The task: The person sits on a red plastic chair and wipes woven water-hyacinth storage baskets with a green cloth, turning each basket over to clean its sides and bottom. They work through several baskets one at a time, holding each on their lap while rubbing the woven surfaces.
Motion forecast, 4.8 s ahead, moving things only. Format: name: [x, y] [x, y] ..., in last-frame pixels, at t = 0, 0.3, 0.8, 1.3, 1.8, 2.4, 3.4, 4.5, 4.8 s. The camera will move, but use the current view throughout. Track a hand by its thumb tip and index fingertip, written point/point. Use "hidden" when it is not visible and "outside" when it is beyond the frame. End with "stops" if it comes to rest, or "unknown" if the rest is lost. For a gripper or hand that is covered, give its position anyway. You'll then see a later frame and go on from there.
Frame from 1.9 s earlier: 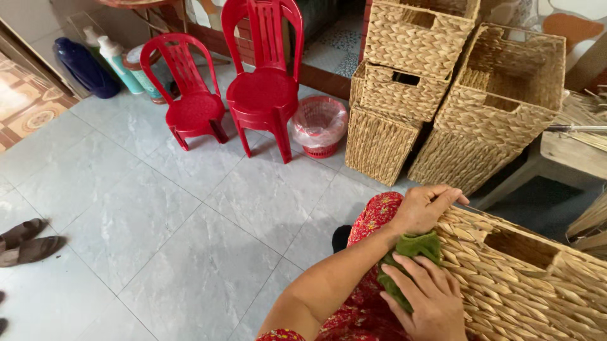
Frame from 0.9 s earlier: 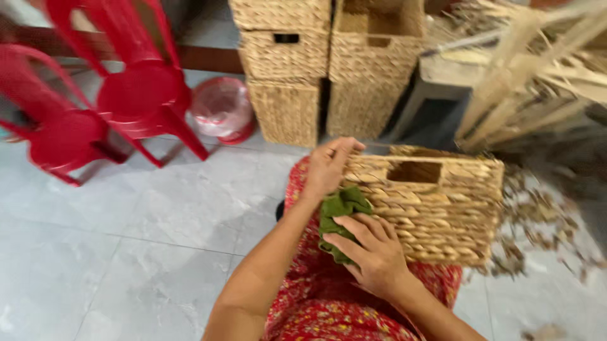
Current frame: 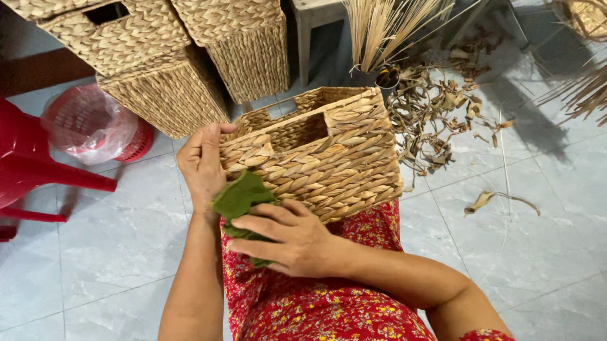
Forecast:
woven water-hyacinth basket: [311, 156] [309, 163] [309, 158] [312, 162] [302, 167] [276, 156] [311, 151] [298, 153] [301, 148]
green cloth: [247, 210] [371, 176] [266, 213] [365, 178] [410, 166] [417, 172] [303, 152] [298, 132] [228, 151]
left hand: [211, 126]/[230, 131] [217, 124]/[234, 129] [207, 124]/[225, 128] [228, 122]/[243, 128] [358, 106]/[346, 88] [143, 93]/[171, 125] [205, 127]/[217, 134] [191, 127]/[201, 142] [193, 129]/[207, 137]
right hand: [261, 257]/[238, 244] [378, 186]/[377, 169] [263, 249]/[247, 237] [363, 203]/[362, 190] [418, 178]/[424, 153] [430, 171]/[426, 152] [307, 174]/[306, 149] [284, 162]/[281, 144] [234, 194]/[215, 166]

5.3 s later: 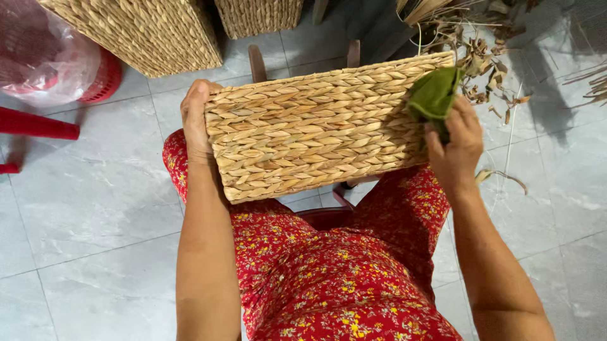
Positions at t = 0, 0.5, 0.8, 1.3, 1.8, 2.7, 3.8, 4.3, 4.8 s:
green cloth: [434, 98] [249, 161] [324, 148] [377, 129] [268, 143] [263, 112] [253, 156] [394, 125] [277, 144]
left hand: [200, 85]/[215, 97] [190, 88]/[210, 96] [194, 86]/[212, 92] [196, 83]/[215, 91] [201, 81]/[215, 92] [198, 78]/[215, 89] [201, 76]/[216, 86] [197, 74]/[218, 83] [187, 72]/[210, 79]
right hand: [433, 122]/[434, 106] [254, 210]/[239, 195] [338, 189]/[329, 173] [360, 168]/[366, 149] [281, 176]/[264, 156] [251, 156]/[235, 131] [258, 196]/[238, 181] [404, 145]/[404, 122] [262, 192]/[254, 167]

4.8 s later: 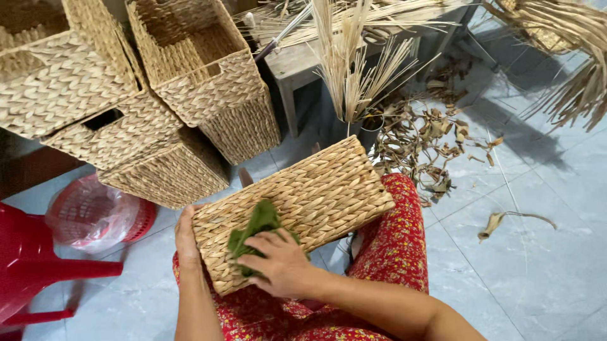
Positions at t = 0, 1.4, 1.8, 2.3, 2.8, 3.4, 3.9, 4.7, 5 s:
green cloth: [258, 237] [246, 234] [344, 180] [231, 247] [331, 199] [313, 207] [290, 227] [309, 197] [236, 245]
left hand: [187, 201]/[206, 201] [238, 189]/[235, 205] [240, 186]/[238, 194] [237, 186]/[237, 193] [240, 184]/[236, 186] [335, 259]/[300, 204] [290, 233]/[281, 210] [238, 180]/[232, 193] [237, 182]/[233, 198]
right hand: [253, 282]/[240, 261] [257, 272]/[245, 262] [349, 197]/[346, 184] [232, 292]/[225, 283] [342, 211]/[335, 199] [315, 226]/[312, 204] [320, 255]/[329, 196] [299, 224]/[300, 194] [236, 283]/[221, 263]

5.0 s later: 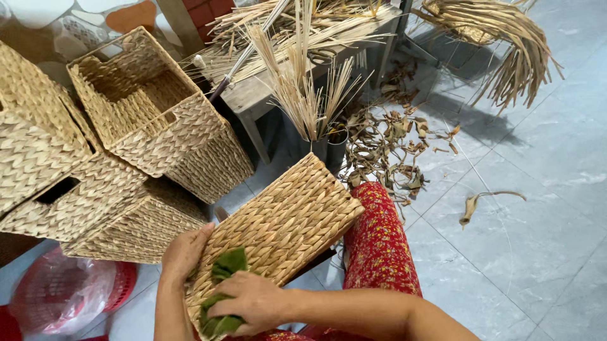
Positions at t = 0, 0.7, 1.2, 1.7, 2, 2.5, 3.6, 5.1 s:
green cloth: [223, 292] [311, 208] [217, 309] [329, 208] [252, 263] [311, 189] [346, 172] [270, 280]
right hand: [230, 333]/[210, 316] [310, 233]/[304, 213] [224, 340]/[210, 338] [331, 217]/[325, 195] [251, 292]/[240, 277] [313, 194]/[306, 174] [353, 176]/[340, 154] [278, 307]/[262, 295]

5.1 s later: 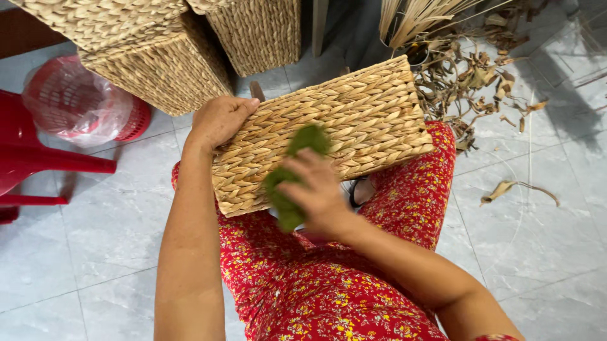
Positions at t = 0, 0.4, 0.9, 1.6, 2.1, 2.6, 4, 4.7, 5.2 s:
woven water-hyacinth basket: [321, 135] [320, 136] [320, 135] [320, 137] [320, 135] [320, 133] [347, 131] [313, 172] [337, 170]
green cloth: [294, 177] [294, 175] [385, 129] [334, 146] [319, 158] [309, 170] [475, 141] [469, 167] [271, 209]
left hand: [257, 103]/[254, 110] [256, 103]/[253, 108] [260, 103]/[258, 108] [257, 106]/[254, 109] [257, 106]/[254, 108] [254, 104]/[251, 108] [318, 64]/[311, 83] [207, 135]/[225, 145] [224, 142]/[243, 158]
right hand: [291, 204]/[283, 187] [292, 208]/[291, 188] [364, 155]/[376, 138] [356, 169]/[349, 165] [306, 204]/[308, 192] [332, 195]/[330, 191] [499, 146]/[485, 130] [489, 178]/[485, 158] [270, 269]/[253, 258]

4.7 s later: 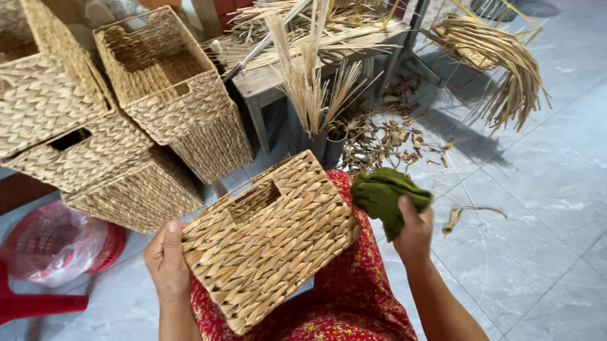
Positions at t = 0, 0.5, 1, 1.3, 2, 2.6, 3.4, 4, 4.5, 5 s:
woven water-hyacinth basket: [270, 237] [283, 226] [284, 231] [282, 227] [273, 235] [275, 232] [270, 225] [262, 232] [267, 227] [265, 234]
green cloth: [387, 198] [233, 272] [317, 202] [228, 272] [302, 204] [260, 244] [234, 291] [307, 232] [255, 262] [307, 228]
left hand: [173, 227]/[190, 234] [186, 226]/[205, 236] [195, 219]/[204, 235] [185, 223]/[202, 238] [180, 225]/[197, 233] [178, 223]/[190, 242] [169, 221]/[186, 238] [167, 225]/[184, 241] [166, 223]/[181, 235] [169, 230]/[190, 240]
right hand: [401, 201]/[396, 188] [243, 332]/[223, 320] [326, 234]/[318, 215] [237, 339]/[212, 323] [298, 247]/[291, 231] [282, 266]/[274, 262] [253, 340]/[237, 335] [303, 269]/[299, 251] [268, 299]/[261, 290] [302, 262]/[301, 252]

